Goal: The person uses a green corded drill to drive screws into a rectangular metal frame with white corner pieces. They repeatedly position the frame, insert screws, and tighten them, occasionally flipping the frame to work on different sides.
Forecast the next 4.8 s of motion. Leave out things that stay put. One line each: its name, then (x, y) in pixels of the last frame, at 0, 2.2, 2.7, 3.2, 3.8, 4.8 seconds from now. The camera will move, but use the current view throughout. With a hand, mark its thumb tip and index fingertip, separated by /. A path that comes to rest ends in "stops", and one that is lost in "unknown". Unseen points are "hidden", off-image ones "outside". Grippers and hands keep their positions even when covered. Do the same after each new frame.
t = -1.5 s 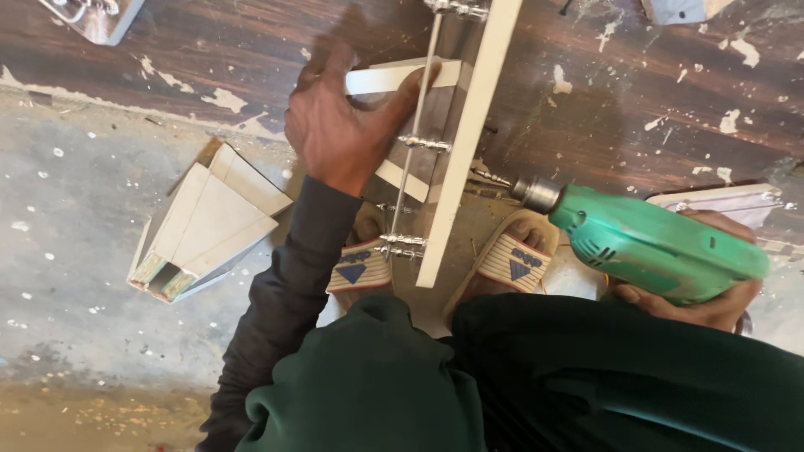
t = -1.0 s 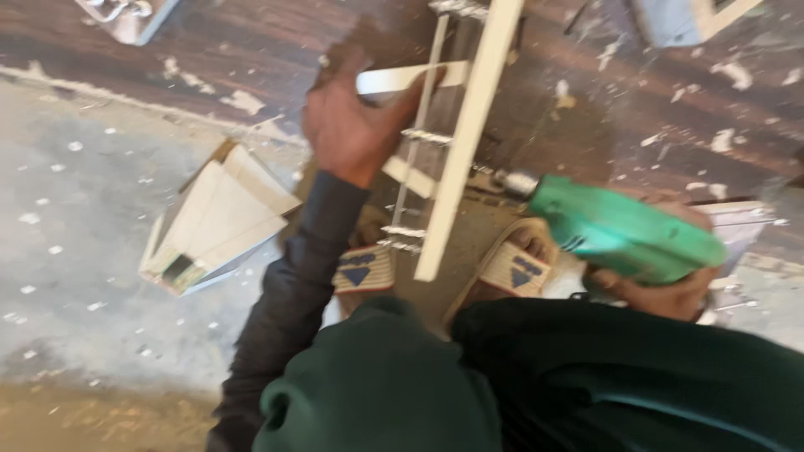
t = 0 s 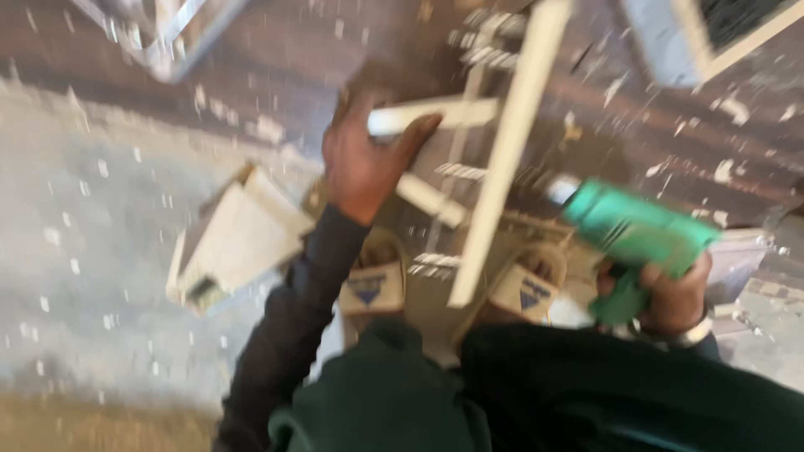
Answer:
green corded drill: (634, 236) (637, 180) stops
railed shelf panel with attached white bracket: (490, 144) hidden outside outside stops
white wedge-shaped bracket: (236, 241) (236, 241) (236, 241) (236, 241) (212, 211) (462, 136)
right hand: (650, 266)/(632, 239) outside outside (217, 10)/outside (352, 119)/(264, 19) (689, 293)/(775, 314)

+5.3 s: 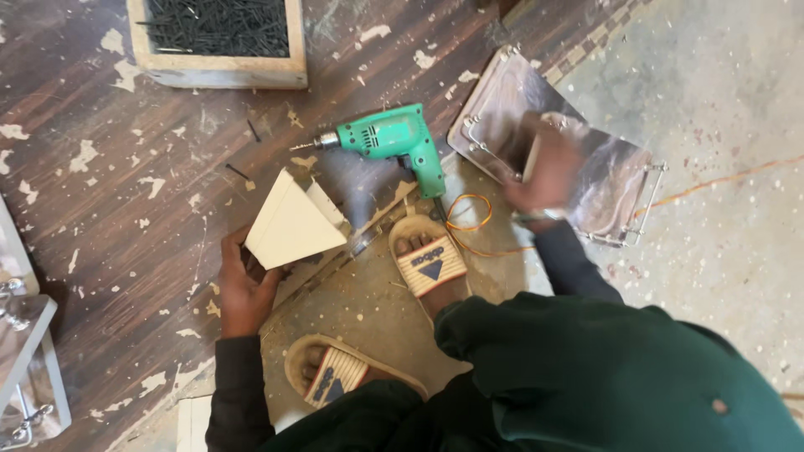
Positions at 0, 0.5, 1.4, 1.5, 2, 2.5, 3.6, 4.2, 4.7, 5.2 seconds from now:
railed shelf panel: (597, 186) (587, 187) (276, 189) (263, 213) (261, 240) (268, 243) stops
white wedge-shaped bracket: (294, 223) (286, 229) (217, 284) (221, 284) (207, 304) (222, 306) (199, 301) (201, 298) (190, 308) (195, 313)
left hand: (284, 260)/(256, 228) (288, 267)/(241, 221) (249, 298)/(193, 273) (252, 301)/(192, 276) (262, 312)/(203, 281) (221, 290)/(199, 279) (272, 291)/(194, 286) (272, 291)/(198, 283) (267, 287)/(196, 280) (263, 287)/(197, 282)
right hand: (500, 161)/(522, 121) (591, 207)/(573, 219) (255, 212)/(227, 141) (247, 235)/(231, 172) (289, 272)/(263, 228) (311, 298)/(282, 246) (299, 141)/(271, 100) unknown

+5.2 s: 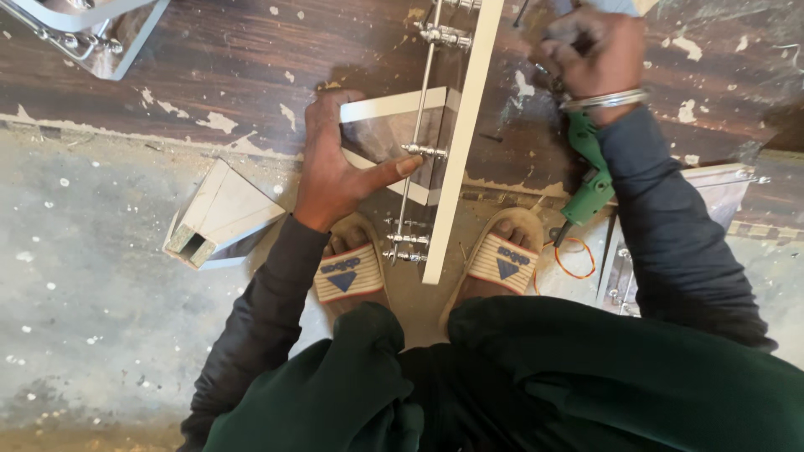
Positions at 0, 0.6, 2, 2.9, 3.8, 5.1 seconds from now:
green corded drill: (588, 157) (588, 157) (588, 157) (603, 139) (630, 143) (599, 160)
railed shelf panel: (455, 138) (459, 128) (499, 131) (428, 128) (416, 119) (409, 120)
white wedge-shaped bracket: (396, 141) (396, 144) (413, 127) (322, 87) stops
left hand: (411, 164)/(357, 99) (411, 163)/(356, 99) (460, 170)/(381, 81) (388, 140)/(334, 60) (392, 104)/(361, 106) (379, 107)/(357, 108)
right hand: (535, 24)/(538, 20) (532, 51)/(535, 11) (459, 217)/(455, 165) (610, 179)/(627, 169) (616, 174)/(615, 155) unknown

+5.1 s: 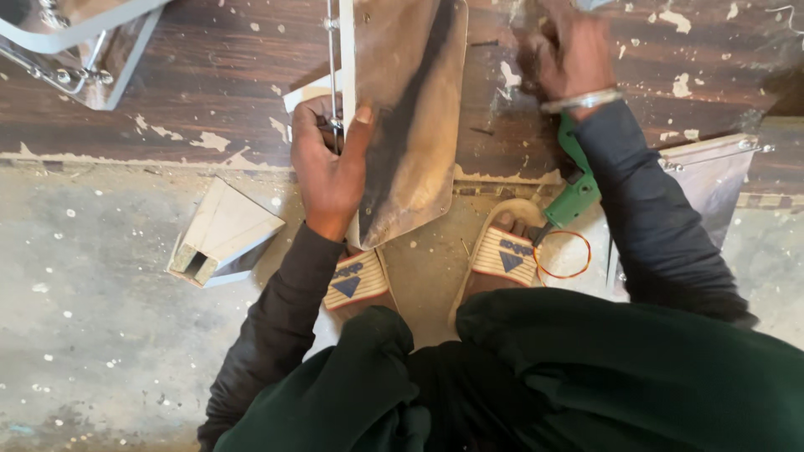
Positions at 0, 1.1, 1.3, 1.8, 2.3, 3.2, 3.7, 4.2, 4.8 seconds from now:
green corded drill: (575, 157) (575, 157) (575, 157) (575, 157) (606, 125) (632, 145) (740, 79) outside (696, 76)
left hand: (367, 108)/(346, 111) (368, 110)/(348, 106) (369, 111)/(348, 106) (370, 110)/(347, 107) (364, 116)/(345, 110) (353, 90)/(327, 69) unknown

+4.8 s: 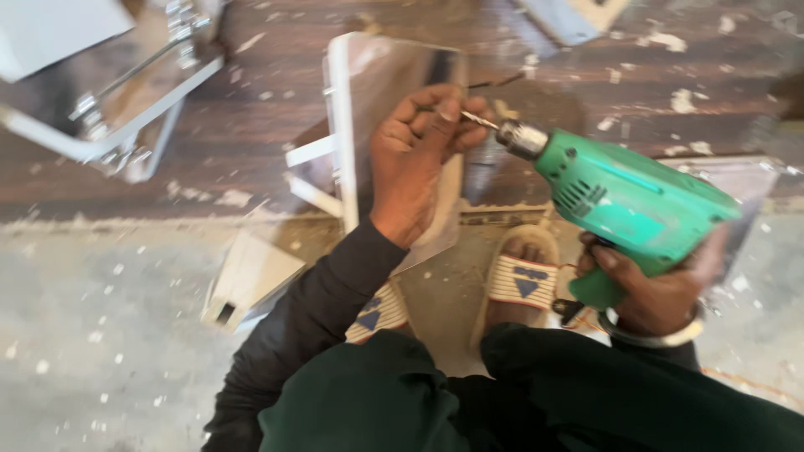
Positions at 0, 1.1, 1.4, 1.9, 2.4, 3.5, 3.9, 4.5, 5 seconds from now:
green corded drill: (628, 203) (536, 263) (551, 258) (598, 252) (617, 226) (650, 209) (652, 205) (648, 185) (648, 198)
railed shelf panel: (389, 132) (389, 132) (401, 164) (411, 173) (420, 171) (432, 158) (434, 153) stops
black screw: (455, 112) (397, 166) (413, 172) (438, 179) (443, 175) (452, 176) (444, 174) (445, 169) (448, 169)
left hand: (448, 108)/(459, 94) (362, 202)/(355, 183) (364, 165)/(341, 151) (398, 163)/(366, 153) (391, 142)/(380, 146) (401, 137)/(385, 133) (399, 136)/(390, 139) (406, 135)/(395, 137) (412, 128)/(402, 138)
right hand: (604, 241)/(670, 194) (584, 264)/(614, 199) (593, 266)/(604, 220) (619, 272)/(627, 220) (621, 263)/(634, 215) (635, 277)/(630, 236) (640, 277)/(633, 237) (625, 269)/(635, 188) (651, 269)/(693, 175)

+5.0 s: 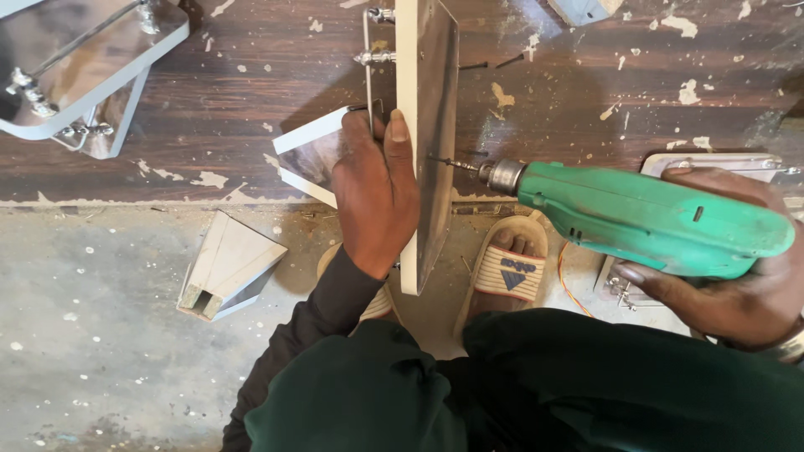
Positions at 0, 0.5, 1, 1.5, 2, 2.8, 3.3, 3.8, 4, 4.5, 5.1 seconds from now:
green corded drill: (647, 221) (645, 219) (674, 210) (690, 210) (685, 214) (698, 213) (704, 207) (712, 214) (710, 211) (708, 211) (720, 202)
railed shelf panel: (421, 144) (422, 150) (447, 151) (470, 144) (470, 144) (470, 144) (479, 143) (487, 138) (486, 140) (475, 135) (483, 126)
white wedge-shaped bracket: (312, 156) (312, 156) (312, 156) (334, 159) (401, 152) (415, 150) (421, 149) (424, 146) (425, 147) (418, 143) (430, 138)
black screw: (437, 159) (436, 158) (471, 155) (486, 158) (479, 162) (508, 166) (519, 166) (517, 172) (517, 174) (503, 169) (511, 163)
left hand: (398, 120)/(387, 128) (404, 121)/(388, 124) (409, 210)/(403, 111) (330, 162)/(261, 123) (376, 146)/(364, 128) (414, 146)/(373, 107) (449, 159)/(389, 103) (457, 150)/(398, 103) (458, 149)/(396, 110) (444, 146)/(389, 113) (454, 135)/(391, 100)
right hand: (640, 276)/(693, 181) (626, 266)/(658, 176) (668, 245)/(668, 202) (688, 238)/(686, 191) (675, 247)/(693, 194) (714, 241)/(699, 202) (711, 249)/(698, 210) (719, 256)/(707, 212) (733, 256)/(704, 210) (710, 253)/(698, 203) (715, 250)/(700, 207)

